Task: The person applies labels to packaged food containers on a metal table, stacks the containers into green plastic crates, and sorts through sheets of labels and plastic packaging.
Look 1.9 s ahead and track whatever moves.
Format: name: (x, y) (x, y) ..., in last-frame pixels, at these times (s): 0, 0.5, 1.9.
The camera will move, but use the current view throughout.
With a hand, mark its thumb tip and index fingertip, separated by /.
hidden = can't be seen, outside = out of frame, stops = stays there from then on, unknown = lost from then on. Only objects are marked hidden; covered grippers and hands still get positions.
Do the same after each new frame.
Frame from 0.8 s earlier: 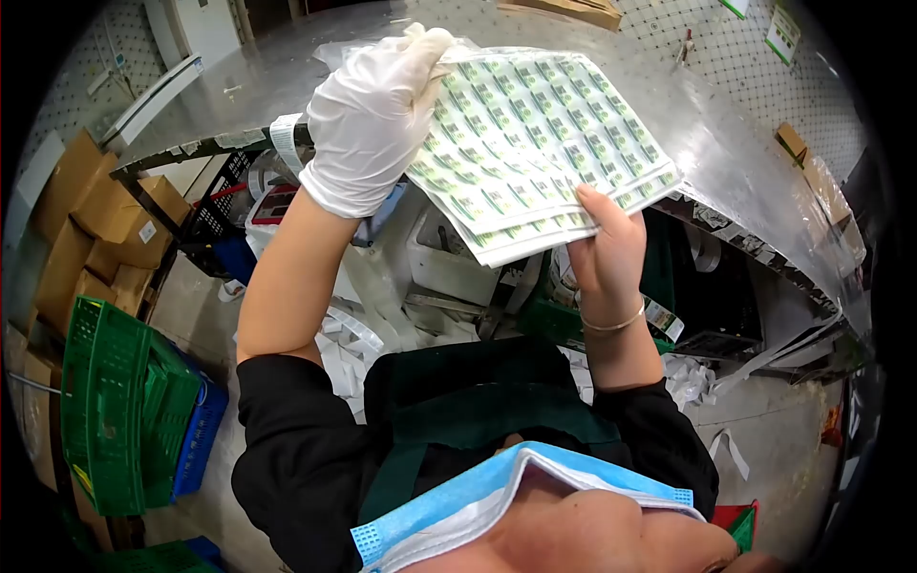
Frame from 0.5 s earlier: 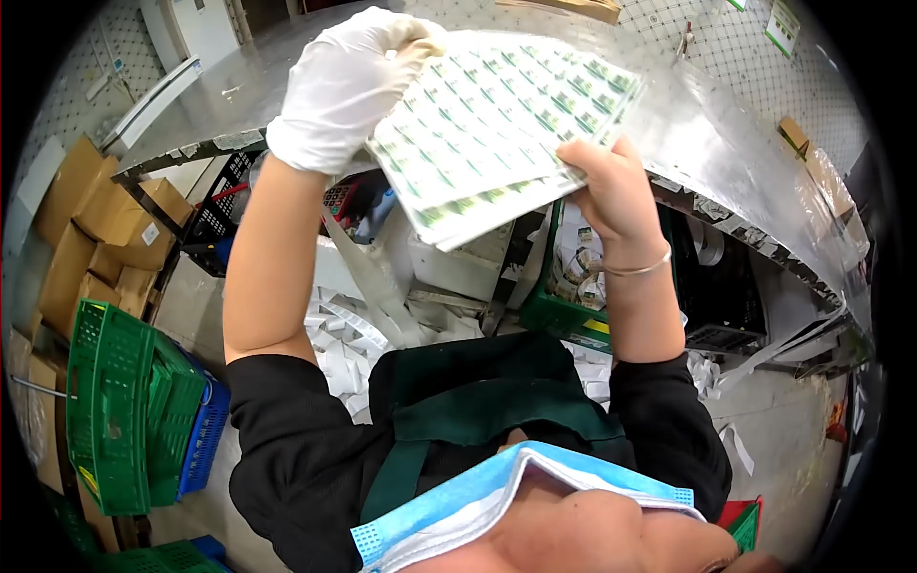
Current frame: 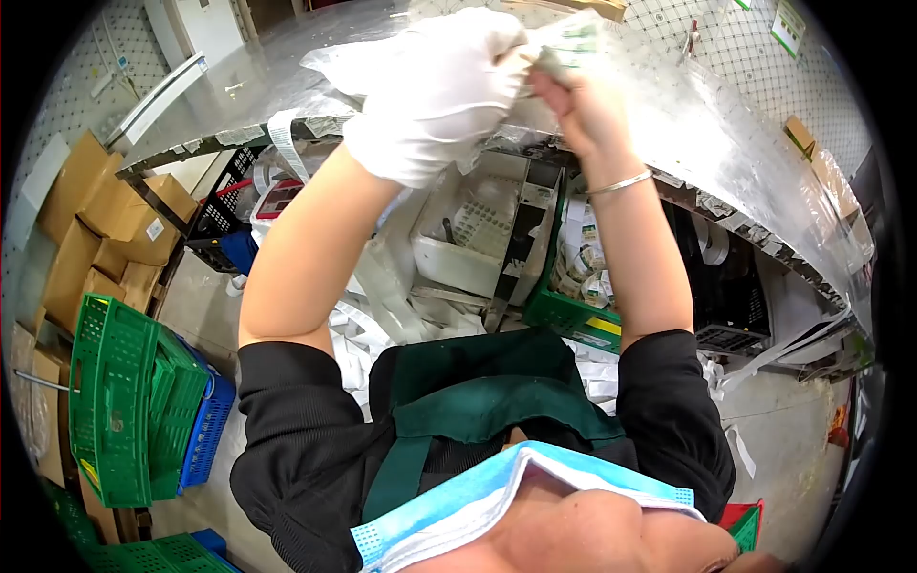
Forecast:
stack of green-and-white label sheets: (562, 46) hidden (412, 344)
clear plastic packaging bag: (347, 66) (427, 90) (418, 291)
left hand: (528, 75)/(523, 67) (328, 97)/(383, 134) (390, 320)/(389, 311)
right hand: (542, 72)/(533, 55) (508, 96)/(517, 61) (478, 353)/(469, 347)

